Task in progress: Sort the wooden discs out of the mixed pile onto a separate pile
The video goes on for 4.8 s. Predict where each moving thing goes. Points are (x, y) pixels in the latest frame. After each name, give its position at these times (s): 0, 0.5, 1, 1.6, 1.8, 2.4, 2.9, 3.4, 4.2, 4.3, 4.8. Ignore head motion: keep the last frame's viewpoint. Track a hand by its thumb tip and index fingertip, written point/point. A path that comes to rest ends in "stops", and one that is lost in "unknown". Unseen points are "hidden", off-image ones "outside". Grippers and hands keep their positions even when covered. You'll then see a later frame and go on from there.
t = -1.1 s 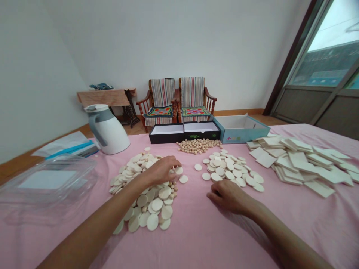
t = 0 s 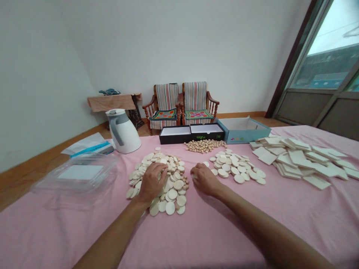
right hand: (196, 176)/(193, 174) (193, 167)/(189, 163) (195, 161)/(192, 161) (187, 169)/(184, 170) (187, 170)/(185, 171) (190, 152)/(186, 151) (180, 158)/(177, 157) (180, 152)/(176, 152) (188, 149)/(185, 147) (186, 154)/(182, 153) (178, 155)/(174, 151)

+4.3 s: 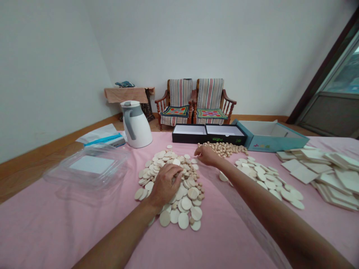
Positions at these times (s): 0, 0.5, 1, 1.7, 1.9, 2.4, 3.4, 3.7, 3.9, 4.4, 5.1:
round wooden disc: (194, 161) (190, 155) (190, 156) (242, 155) (252, 159) hidden hidden hidden hidden hidden hidden
right hand: (200, 156)/(196, 155) (192, 156)/(187, 151) (195, 160)/(189, 154) (241, 159)/(240, 158) (259, 160)/(258, 160) (206, 190)/(200, 186) (217, 182)/(212, 180) (212, 175)/(208, 173) (214, 184)/(207, 185) (209, 183)/(206, 181) (214, 170)/(210, 164)

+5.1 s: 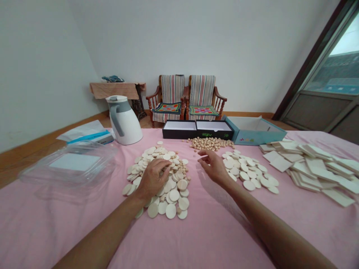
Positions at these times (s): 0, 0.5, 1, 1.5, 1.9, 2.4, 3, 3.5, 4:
round wooden disc: (185, 161) (185, 161) (185, 161) (185, 161) (185, 161) (188, 161) (208, 158) hidden hidden
small wooden bead: hidden hidden hidden hidden hidden hidden (203, 179) (198, 176) (194, 149)
right hand: (202, 163)/(197, 158) (197, 177)/(192, 176) (191, 175)/(187, 172) (199, 163)/(194, 157) (187, 174)/(178, 164) (194, 163)/(184, 161) (209, 162)/(206, 158) (204, 179)/(200, 178) (198, 153)/(193, 152)

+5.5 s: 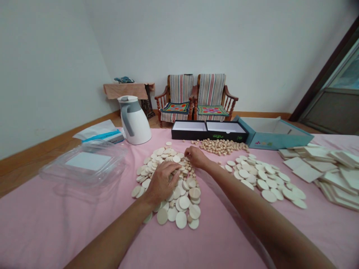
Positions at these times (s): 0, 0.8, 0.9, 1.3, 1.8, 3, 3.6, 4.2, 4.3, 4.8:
round wooden disc: hidden hidden hidden hidden hidden hidden hidden (179, 159) (179, 159) (204, 143)
left hand: (179, 172)/(183, 168) (179, 172)/(183, 168) (179, 172)/(183, 167) (179, 171)/(183, 167) (179, 171)/(182, 167) (178, 172)/(183, 168) (179, 172)/(183, 168) (179, 170)/(181, 168) (179, 168)/(180, 166) (203, 143)/(204, 142)
right hand: (189, 156)/(185, 158) (193, 161)/(187, 160) (199, 160)/(193, 160) (240, 163)/(236, 163) (201, 190)/(197, 188) (202, 165)/(196, 164) (230, 169)/(225, 167) (217, 189)/(215, 191) (221, 191)/(219, 192) (224, 190)/(222, 194)

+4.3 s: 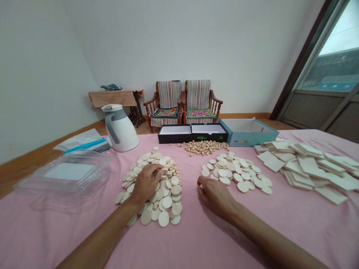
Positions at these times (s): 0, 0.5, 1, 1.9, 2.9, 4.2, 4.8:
round wooden disc: (163, 162) (188, 146) hidden hidden hidden hidden hidden
left hand: (162, 171)/(164, 169) (186, 146)/(188, 145) (176, 157)/(178, 156) (161, 165)/(164, 164) stops
right hand: (202, 189)/(201, 190) (204, 187)/(203, 191) (226, 168)/(219, 168) (217, 173)/(211, 174) (194, 144)/(192, 143) (231, 159)/(233, 162) (209, 169)/(210, 166)

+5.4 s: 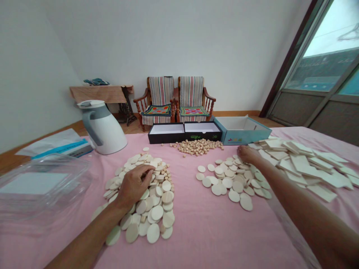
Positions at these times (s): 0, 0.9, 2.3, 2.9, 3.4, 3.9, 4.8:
round wooden disc: hidden hidden (154, 165) (190, 168) hidden hidden hidden
round wooden disc: hidden hidden (167, 185) (166, 185) (166, 185) (180, 176) hidden
left hand: (152, 172)/(156, 170) (152, 172)/(156, 170) (154, 171)/(157, 162) (189, 171)/(194, 166) (164, 188)/(173, 184) (179, 180)/(185, 176) (174, 191)/(179, 188)
right hand: (240, 152)/(238, 152) (242, 153)/(238, 151) (205, 194)/(202, 196) (224, 174)/(221, 173) (218, 179)/(215, 179) (225, 174)/(221, 174) (214, 184)/(206, 181)

